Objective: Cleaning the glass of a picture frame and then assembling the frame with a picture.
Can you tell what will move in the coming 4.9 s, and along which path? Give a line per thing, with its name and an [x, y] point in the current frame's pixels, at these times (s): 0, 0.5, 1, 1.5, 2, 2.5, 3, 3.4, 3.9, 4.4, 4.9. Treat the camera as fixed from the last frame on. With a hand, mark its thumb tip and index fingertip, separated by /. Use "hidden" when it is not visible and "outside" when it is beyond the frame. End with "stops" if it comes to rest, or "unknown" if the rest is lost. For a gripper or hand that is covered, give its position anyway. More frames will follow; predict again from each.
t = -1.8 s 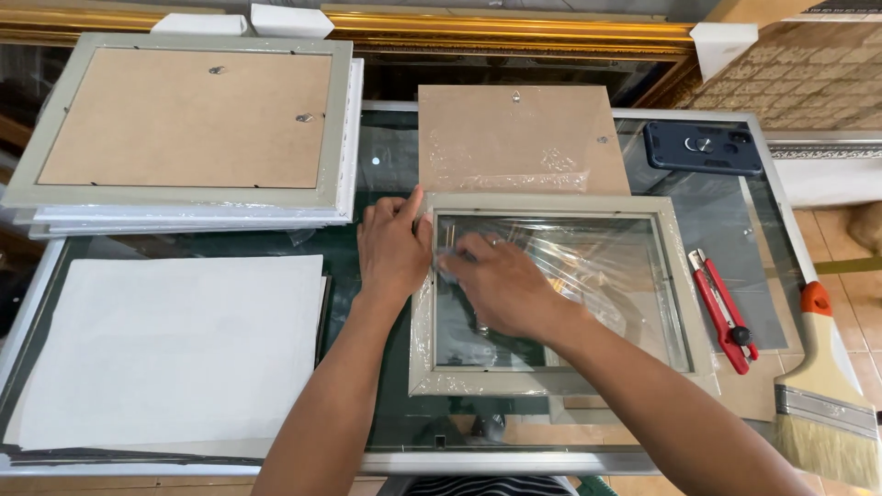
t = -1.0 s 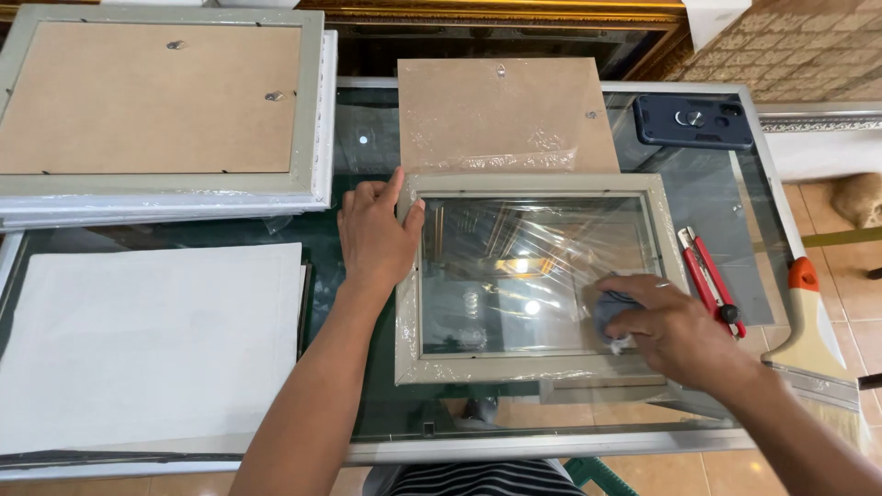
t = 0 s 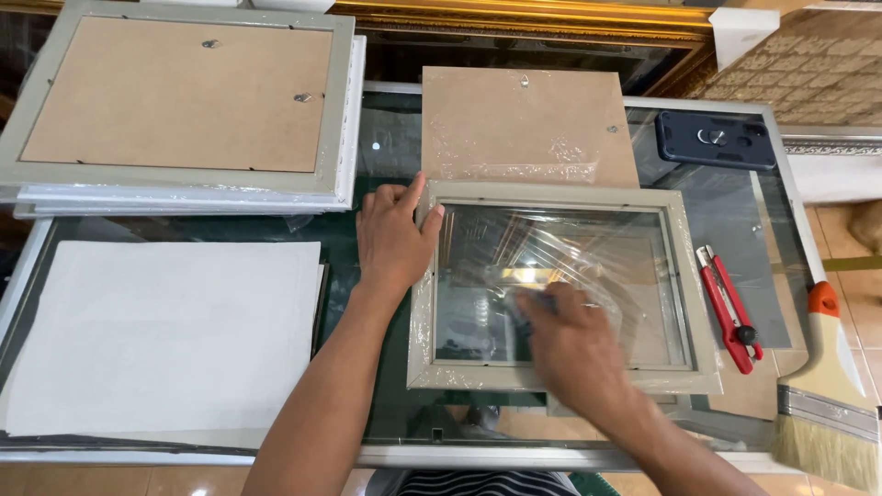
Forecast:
small blue-grey cleaning cloth: [531, 303] [455, 250] [644, 226] [520, 228] [538, 218] [537, 318] [465, 289] [596, 231] [623, 252] [538, 219] [639, 241]
right hand: [541, 321]/[523, 295] [465, 268]/[453, 251] [641, 248]/[643, 233] [528, 248]/[520, 226] [534, 241]/[538, 222] [551, 343]/[521, 322] [483, 316]/[456, 290] [593, 263]/[591, 228] [626, 274]/[621, 244] [511, 256]/[529, 219] [641, 261]/[634, 236]

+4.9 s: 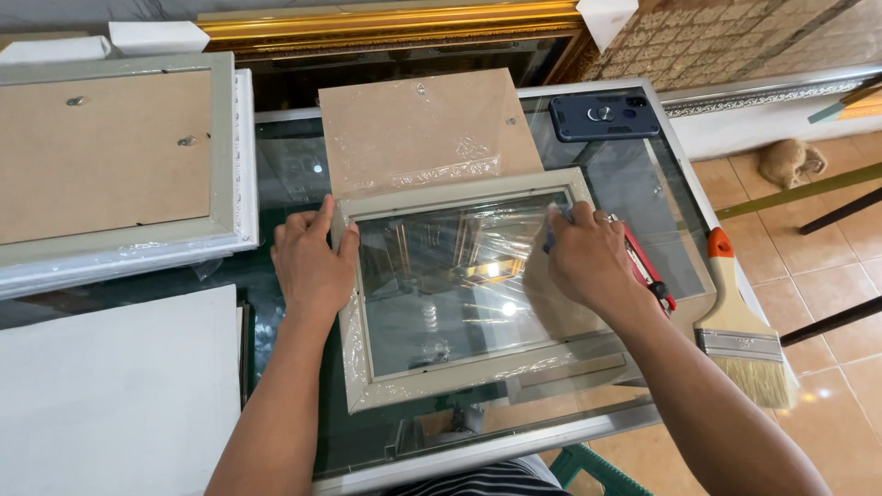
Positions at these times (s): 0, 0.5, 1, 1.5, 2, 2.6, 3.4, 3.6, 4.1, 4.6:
small blue-grey cleaning cloth: [557, 225] [522, 307] [505, 298] [595, 314] [498, 327] [403, 337] [470, 315] [381, 309] [549, 262] [373, 307]
right hand: [560, 244]/[553, 221] [538, 323]/[519, 294] [530, 311]/[502, 309] [618, 325]/[604, 330] [513, 324]/[501, 346] [415, 343]/[410, 360] [491, 324]/[463, 332] [394, 329]/[369, 320] [525, 271]/[561, 232] [379, 339]/[366, 277]

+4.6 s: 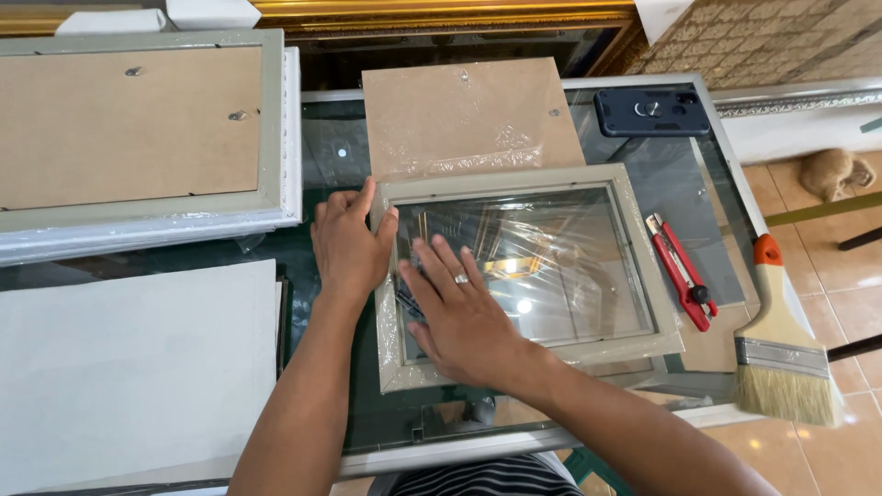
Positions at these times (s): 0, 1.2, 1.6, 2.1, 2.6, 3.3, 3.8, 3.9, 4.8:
small blue-grey cleaning cloth: [411, 292] [538, 250] [570, 237] [567, 233] [501, 227] [429, 271] [424, 252] [414, 245] [595, 269]
right hand: [414, 325]/[405, 262] [514, 292]/[516, 248] [586, 254]/[588, 252] [568, 262]/[568, 251] [497, 268]/[491, 224] [445, 320]/[431, 272] [412, 306]/[423, 244] [403, 293]/[414, 235] [584, 316]/[603, 256]

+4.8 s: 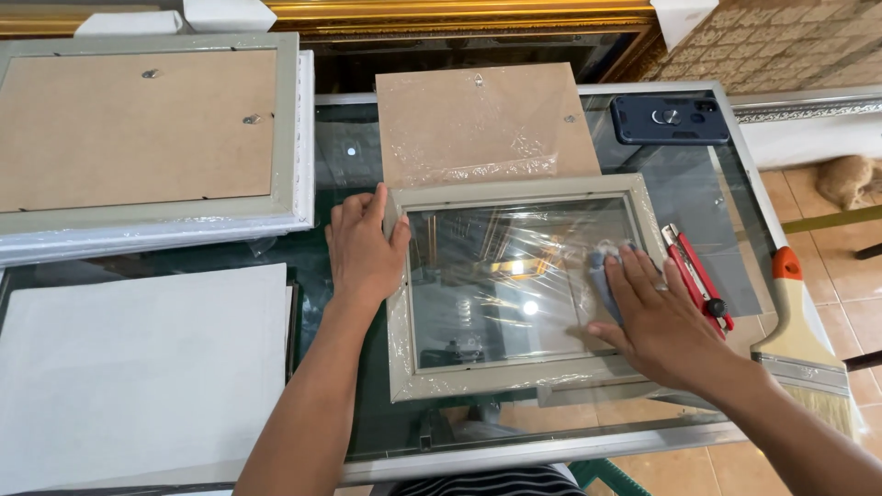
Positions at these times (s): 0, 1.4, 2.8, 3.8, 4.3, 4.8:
small blue-grey cleaning cloth: [606, 276] [424, 282] [559, 270] [465, 254] [459, 248] [488, 230]
left hand: [401, 222]/[381, 188] [395, 218]/[382, 189] [479, 397]/[393, 279] [485, 288]/[478, 238] [496, 275]/[492, 250] [555, 275]/[529, 223]
right hand: [595, 324]/[615, 262] [443, 300]/[416, 287] [575, 322]/[548, 280] [620, 221]/[632, 196] [622, 219]/[634, 196] [662, 197]/[644, 187]

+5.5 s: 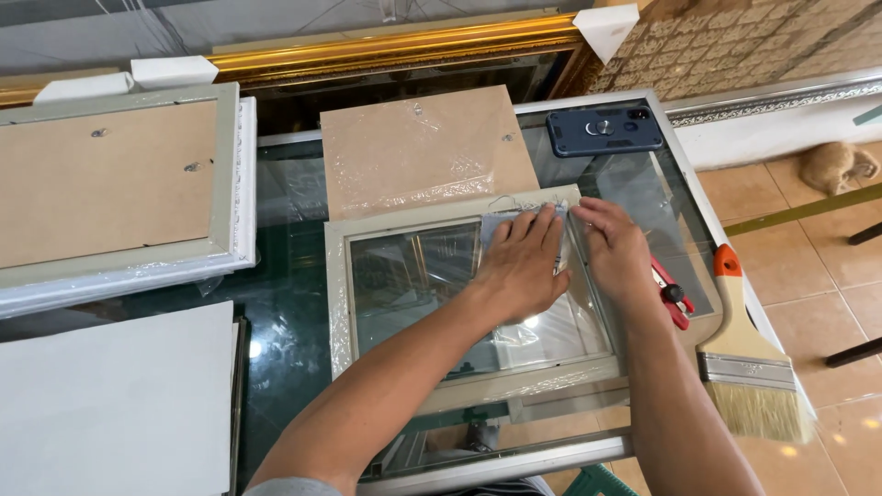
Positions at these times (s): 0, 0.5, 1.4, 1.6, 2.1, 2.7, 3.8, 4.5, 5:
small blue-grey cleaning cloth: [513, 229] [526, 229] [532, 272] [547, 285] [582, 309] [536, 311] [405, 344] [392, 267] [508, 235]
left hand: [567, 273]/[554, 220] [569, 279]/[569, 233] [572, 341]/[586, 288] [571, 344]/[589, 307] [549, 349]/[599, 356] [507, 352]/[548, 359] [377, 365]/[378, 336] [451, 333]/[410, 275] [596, 309]/[536, 239]

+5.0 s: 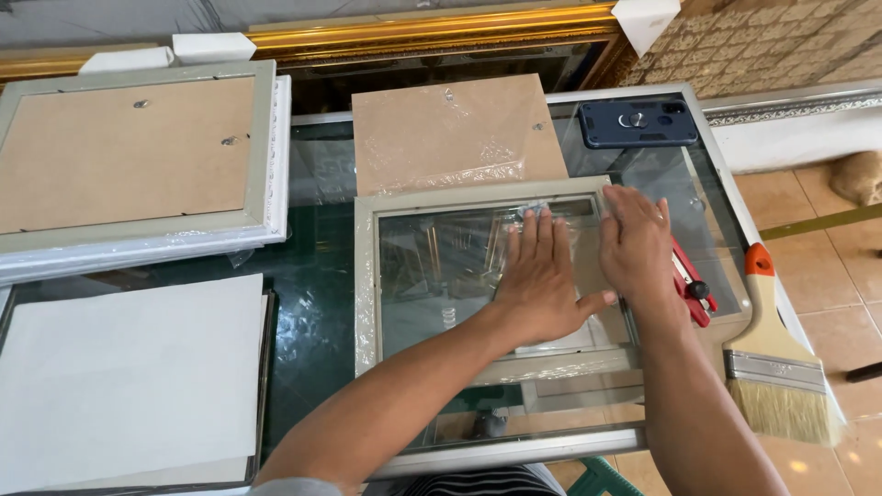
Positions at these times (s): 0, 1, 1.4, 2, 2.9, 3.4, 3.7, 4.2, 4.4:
small blue-grey cleaning cloth: [531, 219] [414, 279] [442, 234] [391, 247] [380, 234] [537, 213] [578, 225] [612, 308] [622, 336]
left hand: [618, 295]/[558, 225] [363, 239]/[352, 204] [369, 237]/[357, 206] [362, 238]/[360, 206] [368, 239]/[359, 207] stops
right hand: [607, 215]/[603, 190] [409, 362]/[419, 290] [411, 312]/[435, 245] [382, 325]/[393, 256] [371, 290]/[377, 237] [499, 279]/[536, 220] [541, 261]/[585, 219] [665, 341]/[626, 322] [668, 362]/[637, 352]

